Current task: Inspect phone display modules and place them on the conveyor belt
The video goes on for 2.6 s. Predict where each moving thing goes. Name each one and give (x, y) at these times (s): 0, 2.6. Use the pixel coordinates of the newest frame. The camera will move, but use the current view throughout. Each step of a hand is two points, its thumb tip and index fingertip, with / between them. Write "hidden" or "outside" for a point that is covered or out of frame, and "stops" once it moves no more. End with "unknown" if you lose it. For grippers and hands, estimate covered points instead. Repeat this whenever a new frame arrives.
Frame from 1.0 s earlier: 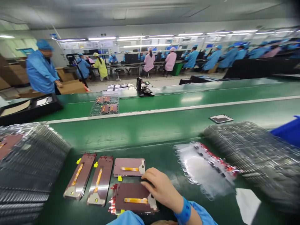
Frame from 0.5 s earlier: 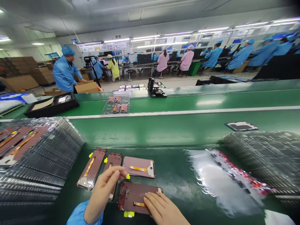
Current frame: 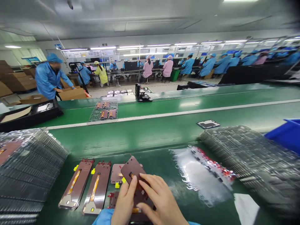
copper-backed phone display module: (136, 181) (138, 164)
left hand: (138, 180)/(141, 178) (137, 155)/(136, 154)
right hand: (144, 195)/(140, 179) (197, 220)/(188, 209)

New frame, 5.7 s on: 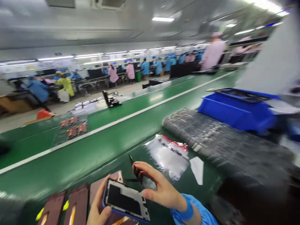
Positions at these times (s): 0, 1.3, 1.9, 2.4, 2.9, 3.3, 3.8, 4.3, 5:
copper-backed phone display module: (136, 171) (118, 213) (117, 213) (116, 214) (117, 213) (120, 212) (114, 207) (114, 182) (118, 176)
blue-edged phone housing: (126, 200) (109, 218) (107, 218) (105, 217) (105, 212) (106, 212) (113, 209) (114, 184) (118, 177)
left hand: (107, 208)/(108, 180) outside/(117, 184) outside/(117, 184) outside/(118, 185) outside/(117, 188) outside/(116, 189) (104, 184)/(110, 182) (109, 190)/(123, 186) (125, 204)/(124, 218)
right hand: (142, 196)/(135, 167) outside/(127, 199) outside/(126, 200) outside/(124, 201) outside/(124, 202) outside/(123, 204) (136, 197)/(129, 190) (140, 194)/(132, 186) (142, 186)/(134, 181)

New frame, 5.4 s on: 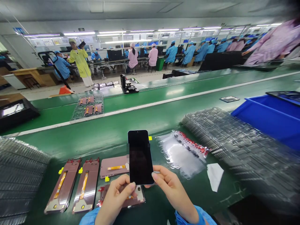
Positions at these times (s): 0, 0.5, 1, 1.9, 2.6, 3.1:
copper-backed phone display module: (140, 157) (133, 185) (141, 193) (130, 190) (90, 136) (90, 136)
blue-edged phone housing: (140, 158) (133, 187) (141, 194) (130, 192) (90, 136) (90, 136)
copper-backed phone display module: (127, 196) (127, 196) (127, 196) (127, 196) (127, 196) (118, 201)
left hand: (136, 184)/(135, 191) (124, 170)/(127, 161) (133, 181)/(138, 173) (127, 161)/(128, 158) (91, 141)/(91, 139) (93, 173)/(95, 175)
right hand: (153, 173)/(144, 167) (147, 186)/(145, 197) (153, 173)/(154, 185) (148, 170)/(142, 169) (131, 212)/(127, 192) (143, 197)/(132, 193)

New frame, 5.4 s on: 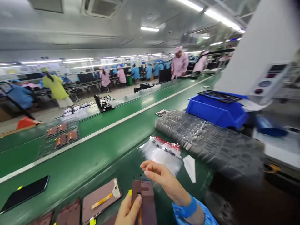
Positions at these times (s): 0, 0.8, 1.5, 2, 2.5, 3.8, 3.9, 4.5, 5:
copper-backed phone display module: (143, 203) (142, 215) (131, 198) (126, 191) (127, 194) (153, 145) (153, 146) (152, 158) (129, 192)
blue-edged phone housing: (162, 113) (162, 113) (162, 113) (162, 113) (162, 113) (143, 121) (140, 121) (121, 168) outside
clear protective film: hidden hidden hidden (178, 172) (169, 160) hidden hidden hidden hidden
left hand: (140, 196)/(143, 190) (140, 198)/(142, 190) (129, 184)/(130, 188) (116, 179)/(116, 175) (113, 177)/(115, 176) (139, 126)/(135, 123) (137, 125)/(132, 122) (103, 170)/(100, 157) outside/(109, 189)
right hand: (146, 171)/(148, 175) (139, 190)/(134, 189) unknown

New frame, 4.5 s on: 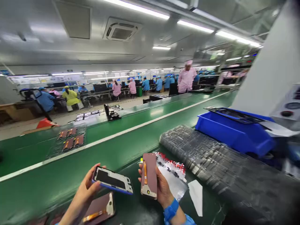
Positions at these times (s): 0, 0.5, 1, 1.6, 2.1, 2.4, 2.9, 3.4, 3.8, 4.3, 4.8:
copper-backed phone display module: (149, 176) (120, 207) outside outside outside outside outside outside outside outside (119, 197)
blue-edged phone housing: (113, 180) outside outside outside outside outside outside outside outside outside (118, 198)
left hand: (100, 179)/(99, 166) outside/(102, 202) outside/(108, 205) outside/(110, 204) outside/(110, 205) outside/(110, 206) outside/(109, 208) outside/(108, 210) (96, 209)/(103, 206) (93, 209)/(105, 206) outside
right hand: (155, 167)/(145, 164) outside/(126, 203) outside/(117, 219) outside/(115, 223) outside/(115, 224) outside/(114, 224) outside outside (127, 224)/outside outside (133, 207)/(126, 202)

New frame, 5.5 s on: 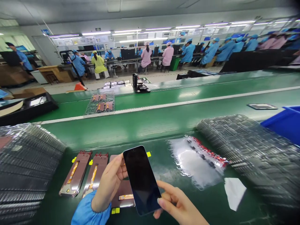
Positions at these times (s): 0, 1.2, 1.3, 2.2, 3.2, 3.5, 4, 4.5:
copper-backed phone display module: (142, 180) (115, 131) (113, 132) (91, 134) stops
blue-edged phone housing: (142, 181) (115, 131) (113, 132) (91, 135) stops
copper-backed phone display module: (125, 194) (125, 194) (125, 194) (140, 164) (154, 193) (155, 197) (155, 194) (148, 173)
left hand: (124, 156)/(133, 154) (111, 121)/(111, 121) (106, 121)/(105, 120) (140, 167)/(141, 161) (153, 179)/(157, 172) (156, 187)/(161, 181) (154, 184)/(158, 179) (151, 162)/(146, 166)
right hand: (159, 198)/(149, 181) (141, 181)/(138, 177) (140, 186)/(136, 182) (145, 186)/(141, 171) (156, 171)/(155, 175) (153, 169)/(151, 169) (159, 192)/(150, 187) unknown

